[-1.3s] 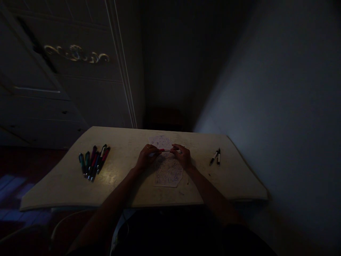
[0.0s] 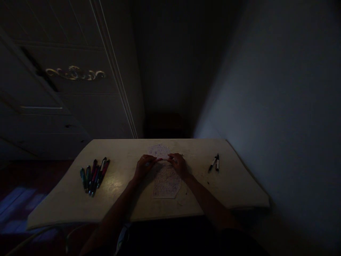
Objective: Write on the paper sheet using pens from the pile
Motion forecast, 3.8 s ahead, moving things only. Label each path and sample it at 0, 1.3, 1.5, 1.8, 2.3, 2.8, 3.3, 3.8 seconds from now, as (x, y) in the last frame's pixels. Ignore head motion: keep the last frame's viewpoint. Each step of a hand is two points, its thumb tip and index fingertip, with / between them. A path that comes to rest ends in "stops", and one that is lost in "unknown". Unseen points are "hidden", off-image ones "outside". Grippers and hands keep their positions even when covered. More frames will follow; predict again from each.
red pen: (157, 160) (149, 152) (150, 154) (154, 157) (155, 159) (157, 161) (159, 165) (160, 166)
thin ink refill: (165, 159) (172, 153) (172, 154) (169, 157) (169, 158) (169, 160) (166, 165) (166, 166)
left hand: (156, 161)/(156, 160) (149, 154)/(149, 154) (150, 155)/(149, 154) (152, 159)/(154, 157) (152, 159)/(154, 158) (154, 162)/(156, 161) (156, 166)/(158, 165) (156, 167)/(158, 165)
right hand: (168, 159)/(167, 156) (176, 154)/(175, 151) (176, 154)/(175, 151) (173, 157)/(171, 154) (174, 158)/(173, 154) (173, 160)/(171, 157) (168, 166)/(166, 161) (169, 166)/(168, 160)

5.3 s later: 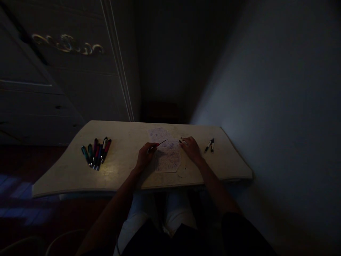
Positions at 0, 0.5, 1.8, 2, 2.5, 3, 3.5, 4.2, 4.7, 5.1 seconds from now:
red pen: (158, 145) (155, 143) (162, 139) (163, 139) (164, 141) (166, 143) (170, 144) (169, 141) (173, 140) (174, 140)
thin ink refill: (163, 142) (161, 141) (169, 140) (169, 140) (169, 142) (171, 143) hidden hidden hidden hidden
left hand: (156, 148)/(157, 145) (155, 145)/(156, 143) (161, 140)/(164, 139) (161, 140)/(165, 140) (163, 141)/(165, 140) (165, 143)/(167, 142) (168, 146)/(170, 145) (169, 144)/(166, 133) (168, 138)/(168, 142) (168, 138)/(168, 138)
right hand: (180, 144)/(181, 141) (182, 144)/(181, 142) (180, 144)/(179, 143) (178, 145)/(177, 144) (178, 145)/(177, 144) (177, 146)/(175, 145) (176, 146)/(174, 144) (178, 142)/(176, 143) (180, 142)/(179, 142) (181, 142)/(179, 143)

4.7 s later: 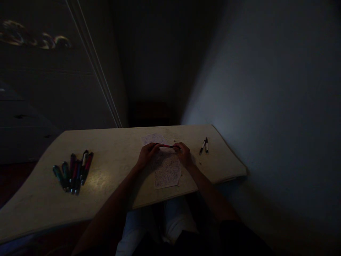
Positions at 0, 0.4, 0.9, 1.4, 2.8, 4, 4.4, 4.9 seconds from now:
left hand: (160, 145)/(161, 148) (161, 145)/(161, 144) (161, 147)/(160, 144) (159, 143)/(159, 144) (159, 145)/(157, 141) (162, 149)/(160, 151) (161, 150)/(160, 150) (158, 148)/(159, 148)

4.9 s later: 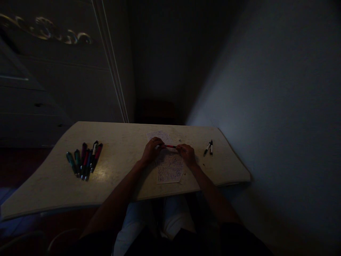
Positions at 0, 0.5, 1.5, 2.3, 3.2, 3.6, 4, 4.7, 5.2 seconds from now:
red pen: (169, 146) (166, 142) (164, 142) (166, 143) (168, 145) stops
right hand: (176, 147)/(175, 148) (181, 144)/(181, 139) (181, 145)/(181, 143) (180, 145)/(179, 143) (179, 146)/(178, 146) (181, 145)/(181, 145) stops

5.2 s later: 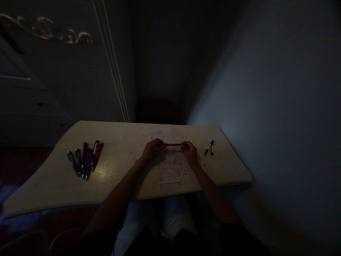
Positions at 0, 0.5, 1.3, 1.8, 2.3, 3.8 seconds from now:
right hand: (182, 146)/(182, 144) (180, 146)/(180, 149) (184, 143)/(183, 149) (184, 144)/(183, 153) (184, 144)/(182, 151) (182, 146)/(181, 154)

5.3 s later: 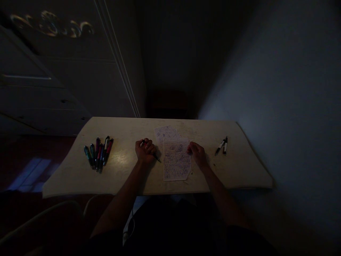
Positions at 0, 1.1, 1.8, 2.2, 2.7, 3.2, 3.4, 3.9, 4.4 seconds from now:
left hand: (144, 138)/(146, 142) (144, 139)/(145, 143) (144, 138)/(145, 142) (144, 137)/(145, 140) (145, 137)/(147, 139) (146, 136)/(149, 138) (147, 136)/(150, 138) stops

